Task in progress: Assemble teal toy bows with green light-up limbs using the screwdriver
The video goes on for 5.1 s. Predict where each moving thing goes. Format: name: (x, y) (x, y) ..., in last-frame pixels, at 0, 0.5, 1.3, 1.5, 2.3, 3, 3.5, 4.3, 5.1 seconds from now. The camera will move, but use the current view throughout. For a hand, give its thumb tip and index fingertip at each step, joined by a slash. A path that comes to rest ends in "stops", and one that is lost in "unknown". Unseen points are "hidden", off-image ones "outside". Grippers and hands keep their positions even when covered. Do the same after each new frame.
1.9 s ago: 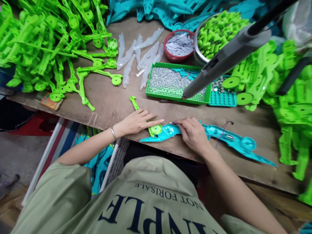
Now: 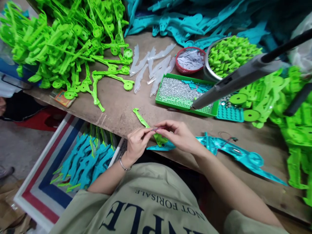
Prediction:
thin red wire with LED: (154, 129) (156, 122) (151, 128) (151, 128) (149, 129) stops
left hand: (154, 132)/(154, 131) (155, 132)/(153, 131) (149, 131)/(149, 131) (148, 131)/(149, 131) (145, 129)/(141, 122) (151, 127)/(145, 123) (153, 130)/(145, 125) (153, 131)/(148, 125) (155, 132)/(147, 128)

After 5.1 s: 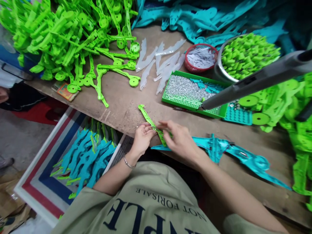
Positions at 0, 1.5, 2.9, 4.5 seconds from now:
thin red wire with LED: (156, 129) (153, 125) (150, 125) hidden
left hand: (160, 131)/(151, 126) (155, 123)/(148, 120) (154, 122)/(149, 121) (151, 122)/(149, 122)
right hand: (163, 131)/(156, 125) (153, 121)/(147, 121) (147, 117)/(145, 119) (148, 118)/(141, 114)

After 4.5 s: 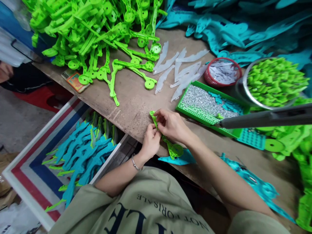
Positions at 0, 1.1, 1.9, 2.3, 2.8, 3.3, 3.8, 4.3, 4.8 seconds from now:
thin red wire with LED: hidden hidden (165, 135) (169, 139) (169, 139) (169, 140) (175, 142) stops
right hand: (160, 124)/(154, 119) (161, 124)/(156, 121) (184, 130)/(176, 126) (175, 148)/(172, 142) (171, 142)/(167, 142) (170, 144)/(167, 146) (177, 145)/(174, 147) (178, 144)/(176, 147) (178, 147)/(174, 148)

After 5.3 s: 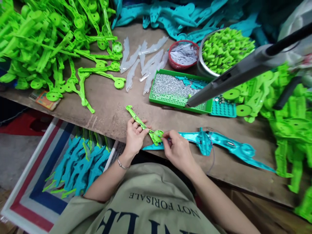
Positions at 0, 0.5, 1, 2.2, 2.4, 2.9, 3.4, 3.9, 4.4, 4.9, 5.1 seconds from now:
thin red wire with LED: (155, 133) (162, 134) (161, 131) (168, 132) (168, 132) (171, 131) (175, 131) (173, 131) hidden hidden hidden
teal bow body half: (204, 140) (204, 140) (206, 139) (210, 139) (211, 138) (213, 138) (215, 138) (213, 140) (209, 138) stops
translucent white blade insert: (131, 75) (131, 75) (131, 75) (131, 75) (131, 75) (131, 75) (131, 75) (131, 75) (131, 75) (128, 85) (128, 98)
left hand: (152, 130)/(138, 120) (157, 144)/(157, 130) (162, 148)/(165, 137) (166, 145)/(169, 134) (165, 145)/(170, 135) (166, 146)/(171, 134) (165, 145)/(170, 134) (152, 137)/(153, 119) (129, 93)/(130, 90) (134, 78)/(130, 78) (135, 94)/(127, 97)
right hand: (164, 138)/(161, 140) (164, 136)/(162, 138) (168, 132)/(165, 134) (177, 135)/(172, 136) (177, 134)/(174, 138) (185, 135)/(178, 138) (191, 134)/(184, 136) (196, 136)/(188, 136) (193, 136)/(186, 137) stops

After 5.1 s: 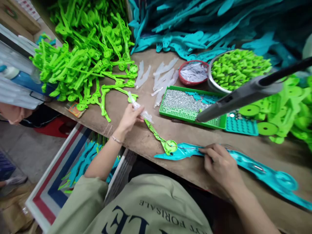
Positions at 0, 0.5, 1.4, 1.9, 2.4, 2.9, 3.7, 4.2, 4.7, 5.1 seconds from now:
translucent white blade insert: (140, 110) (153, 136) stops
green limb half with round hub: (118, 90) (118, 90) (118, 90) (118, 90) (120, 92) (117, 95) (118, 100) stops
green limb cover half: hidden hidden hidden hidden hidden hidden hidden (115, 52) (128, 90) (144, 138)
left hand: (147, 107)/(140, 109) (162, 138)/(142, 120) (160, 140)/(147, 119) (142, 115)/(139, 109) (122, 87)/(123, 85) (119, 96)/(124, 93) (128, 93)/(133, 91) (128, 71)/(126, 60) unknown

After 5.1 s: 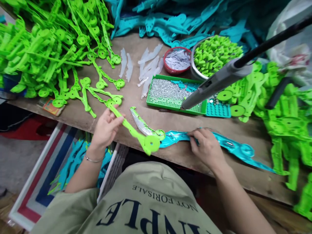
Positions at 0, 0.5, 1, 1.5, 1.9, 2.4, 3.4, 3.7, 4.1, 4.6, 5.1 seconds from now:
green limb cover half: (133, 131) (146, 145) (160, 124) (157, 124) (144, 125) (143, 125) (144, 125) stops
left hand: (123, 117)/(119, 105) (144, 137)/(135, 122) (129, 116)/(127, 108) (130, 110)/(130, 102) (130, 107)/(132, 107) (134, 107)/(133, 107) (135, 108)/(133, 106) (135, 107)/(132, 106) (133, 109)/(130, 107) (162, 141)/(148, 128) (164, 142)/(150, 128)
right hand: (191, 135)/(188, 137) (153, 159)/(147, 149) (164, 133)/(161, 124) (160, 134)/(158, 126) (148, 133)/(146, 126) (145, 132)/(142, 127) (146, 129)/(142, 124) (141, 133)/(139, 129) (141, 133)/(140, 128) (144, 133)/(142, 127) (149, 137)/(142, 131)

